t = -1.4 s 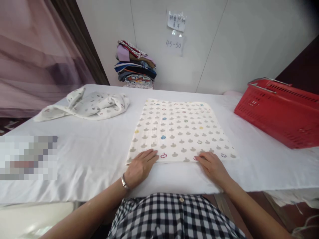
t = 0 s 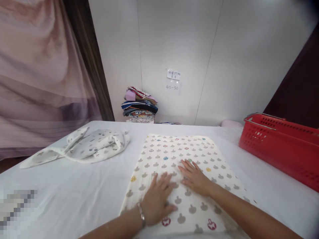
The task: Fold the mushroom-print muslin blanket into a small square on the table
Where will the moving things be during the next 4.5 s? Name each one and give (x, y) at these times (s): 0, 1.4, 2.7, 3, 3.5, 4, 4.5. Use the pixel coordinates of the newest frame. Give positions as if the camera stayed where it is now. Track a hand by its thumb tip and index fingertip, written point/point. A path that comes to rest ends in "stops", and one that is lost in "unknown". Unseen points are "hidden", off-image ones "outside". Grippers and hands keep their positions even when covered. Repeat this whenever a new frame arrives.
left hand: (175, 209)/(175, 184) (174, 200)/(177, 192) unknown
right hand: (183, 181)/(179, 167) (156, 142)/(157, 137) (198, 141)/(200, 137) (204, 144)/(205, 142) (219, 168)/(220, 161) (227, 186)/(226, 176) (251, 212)/(246, 201)

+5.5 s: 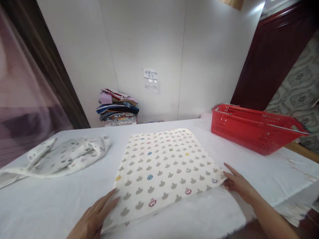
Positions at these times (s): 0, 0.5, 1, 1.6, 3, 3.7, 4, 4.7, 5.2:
mushroom-print muslin blanket: (165, 166) (166, 167) (169, 172) (165, 158) (163, 159) (163, 157) (164, 158) (171, 158) (171, 157)
left hand: (95, 225)/(118, 200) (103, 225)/(116, 203) unknown
right hand: (222, 172)/(224, 164) (235, 171)/(232, 164) (242, 155)/(237, 149) (195, 138)/(197, 136) (190, 146)/(190, 141) (213, 159)/(213, 155) (213, 159)/(213, 155) (192, 167)/(190, 157) (186, 168)/(184, 158)

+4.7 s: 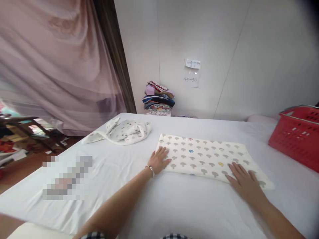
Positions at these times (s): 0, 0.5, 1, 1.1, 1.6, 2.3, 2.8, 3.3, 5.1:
mushroom-print muslin blanket: (203, 158) (204, 157) (203, 158) (203, 157) (202, 156) (200, 157) (194, 156) (191, 157) (193, 171)
left hand: (169, 159)/(169, 151) (158, 154)/(156, 150) (161, 158)/(159, 148) (161, 159)/(158, 148) (159, 158)/(156, 149) (155, 157)/(155, 160) (155, 156)/(153, 159) (155, 154)/(153, 155) (162, 141)/(160, 142)
right hand: (229, 177)/(228, 165) (221, 175)/(220, 164) (194, 174)/(193, 162) (190, 169)/(189, 159) (172, 143)/(174, 138) (179, 142)/(181, 136) (197, 142)/(200, 137) (223, 148)/(225, 142) (242, 152)/(247, 149)

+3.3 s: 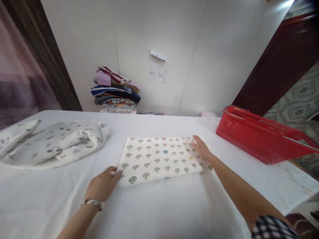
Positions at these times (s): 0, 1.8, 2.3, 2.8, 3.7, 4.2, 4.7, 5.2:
mushroom-print muslin blanket: (163, 158) (167, 172) (161, 164) (165, 162) (174, 163) (175, 162) (175, 160) (173, 162)
left hand: (120, 171)/(117, 172) (129, 149)/(126, 151) (127, 142)/(123, 144) (127, 155)/(118, 153) (114, 177)/(111, 185) (120, 174)/(111, 182) (119, 175)/(110, 179) (114, 180)/(109, 183)
right hand: (192, 144)/(193, 138) (204, 144)/(206, 141) (202, 142)/(205, 139) (213, 153)/(214, 151) (215, 180)/(213, 164) (214, 184)/(211, 169) (211, 183)/(207, 169) (206, 174)/(202, 165)

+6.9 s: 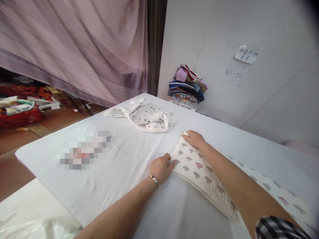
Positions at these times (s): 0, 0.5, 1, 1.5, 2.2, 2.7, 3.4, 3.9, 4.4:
mushroom-print muslin blanket: (222, 178) (225, 180) (225, 180) (223, 178) (229, 180) (230, 181) (235, 184) (233, 183) (237, 184)
right hand: (183, 136)/(187, 138) (186, 136)/(189, 137) (237, 162)/(238, 160) (247, 165)/(250, 169) outside (310, 220)/(312, 222) (312, 231)/outside outside/(316, 223) outside

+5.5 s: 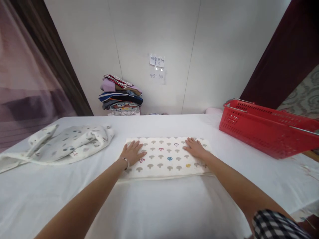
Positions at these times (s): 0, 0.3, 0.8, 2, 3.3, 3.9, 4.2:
right hand: (185, 147)/(185, 141) (184, 146)/(185, 140) (188, 143)/(189, 138) (196, 155)/(196, 148) (188, 171)/(180, 166) (190, 173)/(180, 168) (188, 175)/(179, 168)

